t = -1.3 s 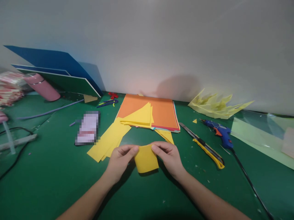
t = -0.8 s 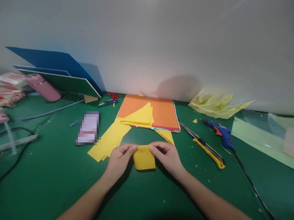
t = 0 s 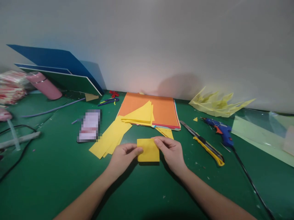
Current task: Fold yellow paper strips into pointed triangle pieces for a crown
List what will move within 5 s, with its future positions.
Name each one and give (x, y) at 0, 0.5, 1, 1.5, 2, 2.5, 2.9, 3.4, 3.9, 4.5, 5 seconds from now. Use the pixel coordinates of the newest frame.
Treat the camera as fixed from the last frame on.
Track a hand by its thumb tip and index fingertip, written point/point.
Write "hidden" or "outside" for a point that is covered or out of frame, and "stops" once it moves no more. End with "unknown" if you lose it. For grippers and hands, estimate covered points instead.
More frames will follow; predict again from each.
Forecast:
yellow square paper sheet: (148, 150) (149, 147) (148, 144) (146, 144) (146, 143) (143, 145) (147, 149) (148, 143) (144, 146) (143, 156) (143, 158)
left hand: (143, 149)/(143, 153) (145, 151)/(144, 152) (142, 147)/(137, 141) (141, 145)/(137, 142) (142, 146)/(139, 143) (137, 144)/(135, 142) (144, 153)/(144, 149) (137, 144)/(134, 144) (128, 139)/(121, 132) (146, 163)/(146, 145) (145, 167)/(144, 146)
right hand: (155, 139)/(152, 141) (157, 138)/(154, 138) (156, 137)/(152, 131) (155, 141)/(149, 132) (158, 137)/(152, 136) (157, 146)/(150, 149) (138, 165)/(147, 145) (161, 141)/(162, 142) (157, 137)/(157, 135) (154, 141)/(151, 135) (151, 144)/(147, 146)

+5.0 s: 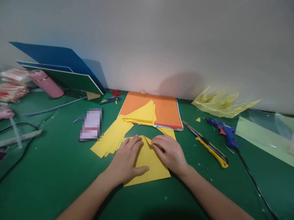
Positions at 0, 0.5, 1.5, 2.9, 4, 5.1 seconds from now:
left hand: (146, 167)/(145, 146) (146, 167)/(144, 143) (147, 168)/(144, 144) (147, 168)/(143, 145) (145, 158)/(145, 146) (146, 159)/(146, 142)
right hand: (153, 144)/(149, 145) (146, 154)/(143, 155) (147, 156)/(143, 156) stops

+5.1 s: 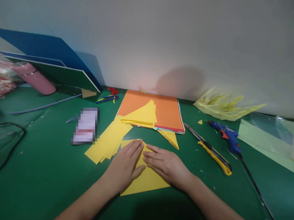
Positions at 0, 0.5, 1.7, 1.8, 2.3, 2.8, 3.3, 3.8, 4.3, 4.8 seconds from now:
left hand: (145, 165)/(146, 146) (140, 153)/(145, 150) (142, 156)/(144, 155) (142, 156)/(144, 155) (142, 157)/(143, 155) (137, 153)/(140, 150) (128, 148)/(128, 135) (137, 154)/(142, 158) (142, 160)/(145, 160) (141, 161)/(145, 160)
right hand: (149, 164)/(142, 162) (147, 163)/(141, 161) (160, 155)/(166, 168) (160, 155)/(167, 167) (156, 153)/(159, 163) (151, 153)/(142, 141) (152, 155)/(142, 143) (152, 154)/(144, 145) (151, 153)/(144, 147) (146, 156)/(146, 157)

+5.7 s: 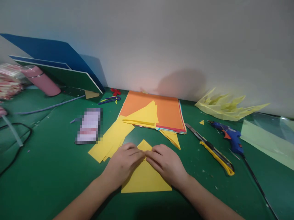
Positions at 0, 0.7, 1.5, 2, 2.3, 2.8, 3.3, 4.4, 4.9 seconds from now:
left hand: (144, 158)/(148, 158) (141, 157)/(144, 157) (139, 157)/(141, 160) (138, 158)/(142, 157) (140, 159)/(142, 159) (136, 159)/(136, 165) (137, 156)/(135, 158) (133, 150)/(140, 146) (132, 154)/(142, 150)
right hand: (147, 156)/(145, 156) (147, 157)/(144, 154) (147, 157)/(144, 155) (147, 158)/(141, 151) stops

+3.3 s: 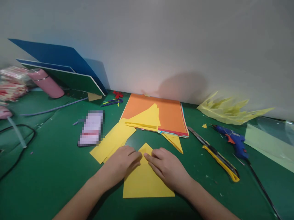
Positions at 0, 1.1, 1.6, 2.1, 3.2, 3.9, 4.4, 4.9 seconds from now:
left hand: (139, 160)/(137, 161) (135, 153)/(142, 149) (134, 158)/(144, 154) (131, 161)/(147, 149) (127, 171)/(122, 181) (140, 163)/(150, 160) (143, 167)/(153, 155) (141, 165)/(152, 158)
right hand: (149, 162)/(144, 155) (149, 161)/(143, 154) (149, 161)/(144, 155) (148, 161)/(144, 156) (148, 161)/(144, 156) (154, 156)/(154, 151) (162, 147)/(155, 146) (159, 153)/(153, 152)

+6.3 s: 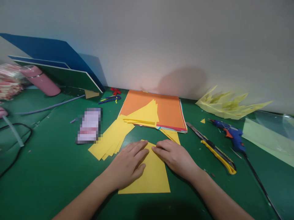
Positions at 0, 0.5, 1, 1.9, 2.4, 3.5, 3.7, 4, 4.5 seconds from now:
yellow square paper sheet: (146, 167) (146, 167) (146, 167) (146, 167) (146, 167) (146, 167) (146, 167) (145, 168) (147, 174)
left hand: (142, 161)/(150, 154) (143, 162)/(149, 145) (143, 161)/(148, 145) (143, 162)/(149, 145) (143, 162)/(148, 146) (143, 162)/(150, 147) (143, 162)/(148, 148) (140, 157)/(147, 148) (134, 147)/(139, 142)
right hand: (157, 152)/(152, 150) (157, 151)/(152, 150) (156, 151)/(152, 150) (164, 147)/(157, 149) (153, 150)/(153, 145) (156, 148)/(149, 141) (153, 153)/(144, 145) (150, 154)/(148, 156) (155, 153)/(148, 154)

